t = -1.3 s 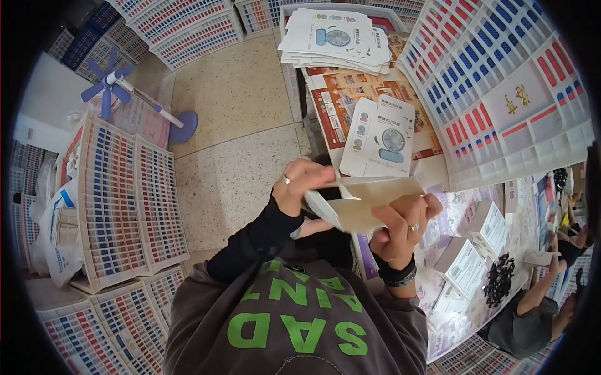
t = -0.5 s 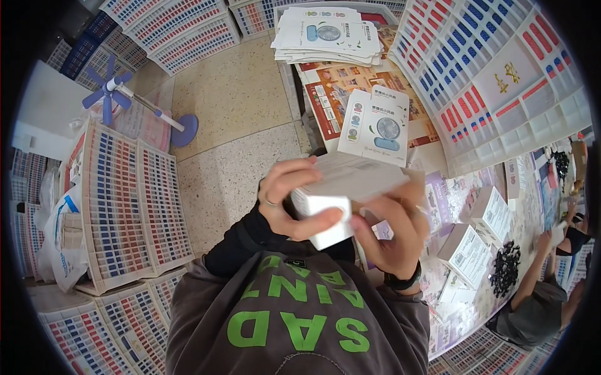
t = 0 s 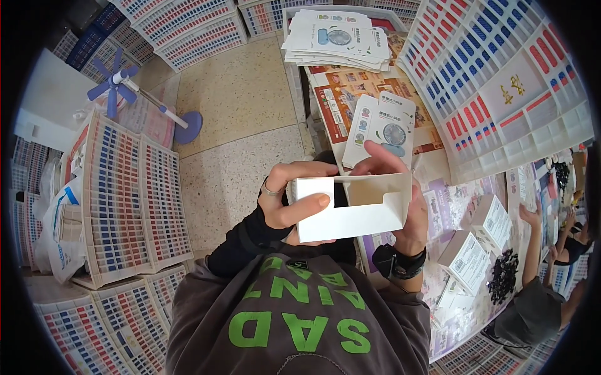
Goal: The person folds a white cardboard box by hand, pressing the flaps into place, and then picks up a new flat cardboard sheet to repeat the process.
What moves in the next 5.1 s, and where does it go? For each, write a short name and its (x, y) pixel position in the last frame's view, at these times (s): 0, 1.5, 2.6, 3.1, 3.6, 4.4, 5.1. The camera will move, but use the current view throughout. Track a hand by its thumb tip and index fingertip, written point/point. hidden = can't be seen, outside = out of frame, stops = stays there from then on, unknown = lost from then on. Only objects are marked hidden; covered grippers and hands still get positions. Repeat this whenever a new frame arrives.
white cardboard fan box: (349, 206) (334, 194) (532, 253) (486, 224) stops
white cardboard fan box: (382, 129) (382, 129) (382, 129) (381, 127) (377, 125) (334, 134) (295, 184)
left hand: (338, 224)/(333, 199) (319, 230)/(329, 184) (365, 181)/(364, 136) (339, 141)/(344, 129) (345, 149)/(339, 126) (332, 146)/(339, 113) (289, 184)/(300, 127)
right hand: (420, 191)/(365, 145) (349, 235)/(347, 197) (527, 261)/(535, 279) (415, 172)/(420, 149) (356, 159)/(368, 123) (346, 155)/(353, 97) (366, 159)/(352, 102)

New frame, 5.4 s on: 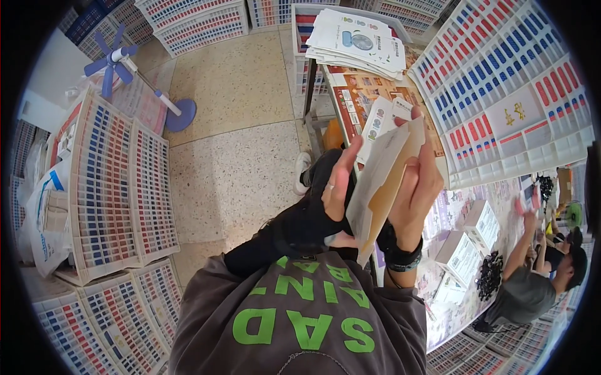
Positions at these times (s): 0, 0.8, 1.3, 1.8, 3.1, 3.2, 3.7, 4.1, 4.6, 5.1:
white cardboard fan box: (383, 183) (379, 158) (405, 169) (388, 184) (362, 184) (362, 184) (358, 193) (366, 191) (367, 195) (411, 222)
left hand: (372, 246)/(343, 163) (275, 144)/(311, 119) (353, 164)/(316, 118) (351, 197)/(356, 167) (340, 216)/(329, 162) (337, 215)/(322, 160) (337, 218)/(331, 168) (338, 231)/(340, 179) (342, 236)/(335, 164) (355, 227)/(372, 163)
right hand: (414, 162)/(418, 114) (388, 183)/(388, 170) (384, 206)/(401, 177) (382, 194)/(380, 182) (379, 237)/(375, 179) (376, 248)/(369, 184) (364, 240)/(360, 191) (375, 237)/(379, 183) (365, 246)/(372, 201) (416, 274)/(450, 224)

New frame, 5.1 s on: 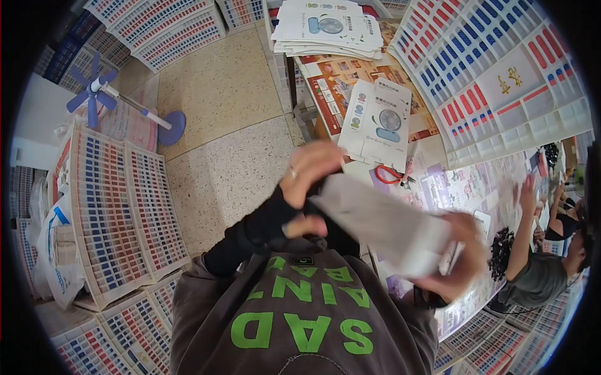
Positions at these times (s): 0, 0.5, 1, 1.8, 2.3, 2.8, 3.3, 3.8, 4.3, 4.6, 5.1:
white cardboard fan box: (387, 225) (497, 205) (498, 186) hidden hidden hidden hidden hidden hidden hidden hidden
white cardboard fan box: (377, 123) (377, 123) (367, 141) (384, 185) (373, 156) (372, 190) (357, 186) (342, 190) (336, 206) (328, 218) (328, 219)
left hand: (330, 232)/(340, 160) (347, 141)/(336, 108) (324, 128)/(326, 123) (354, 193)/(346, 138) (300, 165)/(309, 111) (359, 206)/(332, 163) (346, 204)/(338, 186) (346, 227)/(327, 174) (337, 248)/(323, 173) (317, 252)/(300, 161) (319, 242)/(312, 168)
right hand: (407, 273)/(440, 217) (511, 213)/(522, 216) (362, 164)/(345, 134) (408, 213)/(435, 184) (408, 175)/(431, 150) (366, 202)/(370, 187) (403, 196)/(461, 167) (389, 175)/(350, 137) (364, 215)/(360, 166) (379, 293)/(339, 214) (352, 253)/(333, 207)

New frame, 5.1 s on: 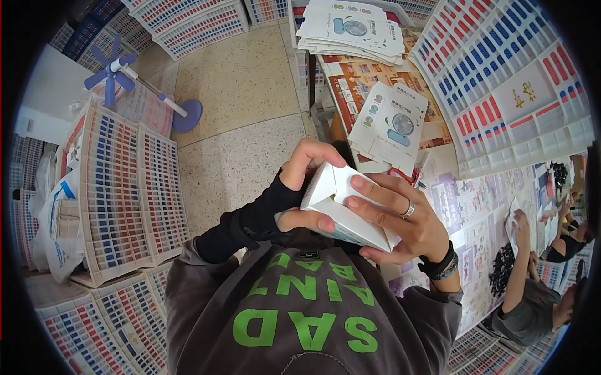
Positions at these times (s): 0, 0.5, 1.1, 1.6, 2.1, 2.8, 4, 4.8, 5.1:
white cardboard fan box: (349, 207) (372, 201) (485, 227) (486, 234) stops
white cardboard fan box: (390, 125) (390, 125) (390, 126) (383, 120) (366, 136) (361, 181) (354, 147) (345, 181) (354, 191)
left hand: (335, 232)/(337, 158) (359, 251)/(368, 177) (363, 138)/(360, 113) (354, 122)/(352, 95) (342, 192)/(353, 128) (350, 200)/(359, 159) (344, 192)/(304, 137) (332, 196)/(341, 181) (338, 204)/(328, 199)
right hand: (364, 248)/(353, 198) (372, 238)/(394, 181) (489, 220)/(503, 218) (381, 135)/(378, 99) (402, 121)/(412, 93) (354, 198)/(385, 148) (382, 172)/(431, 142) (367, 195)/(359, 176) (431, 172)/(382, 131)

